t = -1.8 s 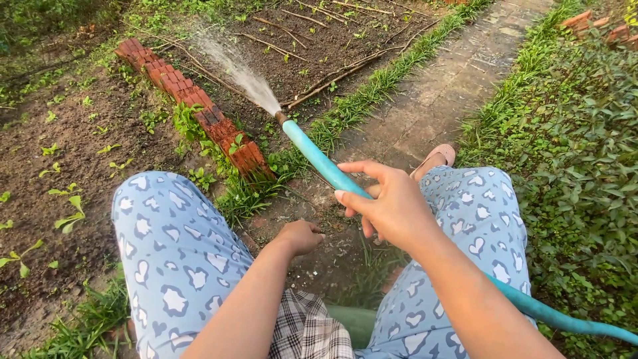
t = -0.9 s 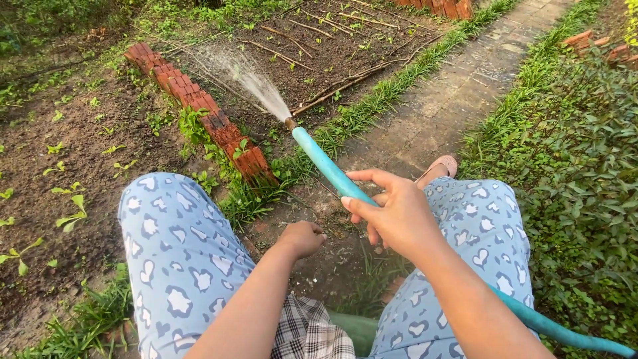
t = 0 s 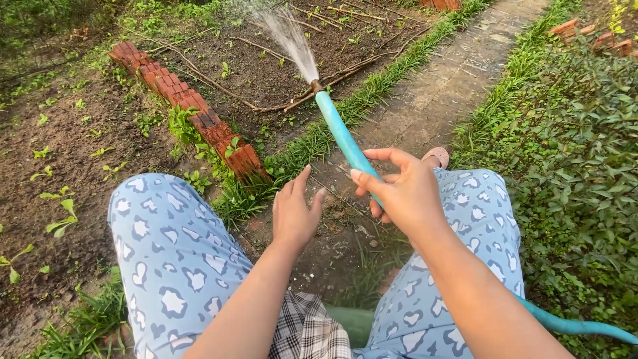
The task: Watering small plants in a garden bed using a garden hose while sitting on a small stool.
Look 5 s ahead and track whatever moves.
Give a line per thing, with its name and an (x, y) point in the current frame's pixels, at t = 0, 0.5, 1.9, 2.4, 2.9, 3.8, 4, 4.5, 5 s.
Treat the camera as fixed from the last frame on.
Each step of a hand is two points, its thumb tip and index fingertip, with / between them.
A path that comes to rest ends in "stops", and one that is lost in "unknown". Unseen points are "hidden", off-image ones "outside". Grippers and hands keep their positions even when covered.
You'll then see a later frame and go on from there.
turquoise garden hose: (344, 140) (355, 117) (390, 99) (359, 126) (324, 159) (330, 189) (333, 191) (388, 133) (468, 79)
left hand: (322, 191)/(308, 171) (377, 134)/(358, 127) (405, 122)/(381, 95) (380, 140)/(356, 122) (331, 165)/(307, 161) (318, 179)/(306, 176) (328, 182)/(312, 180) (386, 128)/(378, 115) (321, 210)/(317, 202)
right hand: (358, 176)/(365, 157) (369, 162)/(376, 149) (393, 145)/(406, 137) (370, 160)/(380, 152) (351, 198)/(348, 169) (345, 208)/(339, 185) (346, 214)/(341, 190) (393, 173)/(398, 143) (468, 111)/(483, 83)

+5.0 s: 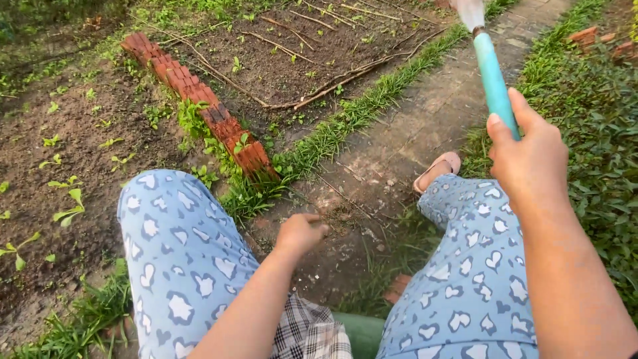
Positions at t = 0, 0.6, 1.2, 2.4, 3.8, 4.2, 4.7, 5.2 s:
turquoise garden hose: (495, 88) (465, 94) (431, 104) (346, 185) (372, 162) (372, 164) (373, 155) (371, 146)
left hand: (332, 215)/(328, 206) (328, 222)/(330, 222) (328, 226)/(329, 225) (354, 194)/(334, 183) (348, 229)/(340, 226) (347, 232)/(341, 229) (349, 234)/(342, 231) (349, 238)/(342, 235)
right hand: (494, 121)/(511, 93) (468, 132)/(481, 109) (439, 148)/(450, 134) (369, 213)/(375, 208) (392, 193)/(394, 192) (393, 192)/(395, 193) (399, 189)/(400, 187) (404, 185)/(402, 181)

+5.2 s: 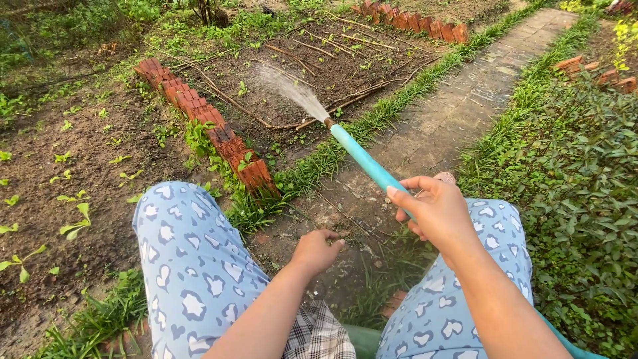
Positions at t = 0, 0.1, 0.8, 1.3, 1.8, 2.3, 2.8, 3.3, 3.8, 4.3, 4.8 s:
turquoise garden hose: (366, 161) (366, 159) (366, 155) (364, 177) (368, 178) (361, 184) (359, 185) (357, 187) (363, 175) (393, 151) (403, 146)
left hand: (347, 249)/(341, 246) (346, 250)/(340, 247) (346, 247)/(341, 244) (346, 250)/(341, 246) (347, 250)/(342, 246) (347, 250)/(341, 246) (347, 250)/(342, 245) (347, 250)/(342, 244) (367, 183)/(356, 181) (391, 170)/(372, 164) (346, 245)/(340, 241)
right hand: (396, 196)/(395, 192) (397, 194)/(396, 191) (399, 188)/(397, 187) (384, 201)/(386, 206) (387, 203)/(391, 207) (385, 208)/(387, 211) (381, 211)/(383, 213) (380, 211)/(382, 214) (385, 204)/(387, 206) (416, 181)/(415, 173) (431, 174)/(431, 167)

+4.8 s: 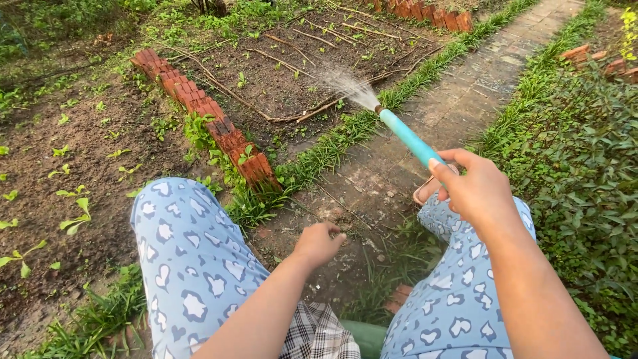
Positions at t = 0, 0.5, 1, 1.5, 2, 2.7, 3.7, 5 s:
turquoise garden hose: (410, 139) (413, 135) (408, 129) (404, 125) (403, 122) (399, 119) (410, 121) (449, 127)
right hand: (439, 168)/(438, 161) (446, 167)/(445, 159) (439, 158)/(435, 155) (437, 156)/(432, 152) (436, 154)/(432, 150) (434, 156)/(426, 148) (442, 152)/(438, 150) (477, 151)/(476, 153)

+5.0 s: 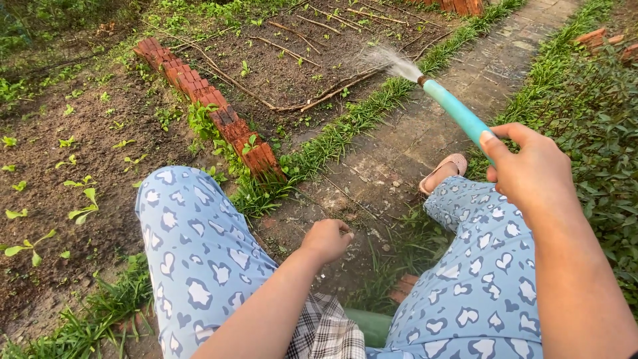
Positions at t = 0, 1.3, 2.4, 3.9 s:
turquoise garden hose: (459, 112) (446, 103) (445, 95) (463, 94)
right hand: (488, 137)/(486, 138) (479, 135)/(474, 134) (478, 131)/(476, 127) (497, 127)/(491, 129)

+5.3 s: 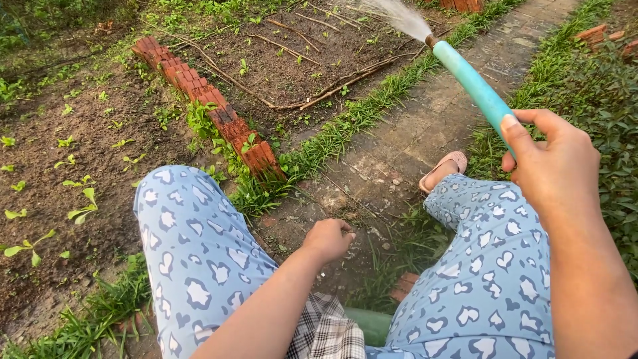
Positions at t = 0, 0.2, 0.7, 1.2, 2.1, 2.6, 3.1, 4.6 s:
turquoise garden hose: (475, 85) (474, 79) (480, 70) (480, 68) (480, 66) (481, 66) (499, 63) (488, 90)
left hand: (355, 235)/(351, 233) (354, 235)/(351, 233) (354, 234)/(352, 234) (355, 235)/(351, 234) (355, 236)/(352, 235) (354, 236)/(352, 235) (354, 236)/(352, 234) (504, 63)/(460, 30)
right hand: (506, 120)/(506, 121) (509, 118)/(507, 117) (514, 115)/(513, 109) (514, 114)/(513, 109) (514, 115)/(514, 108) (513, 115)/(515, 109) (525, 112)/(526, 106) (497, 122)/(504, 117)

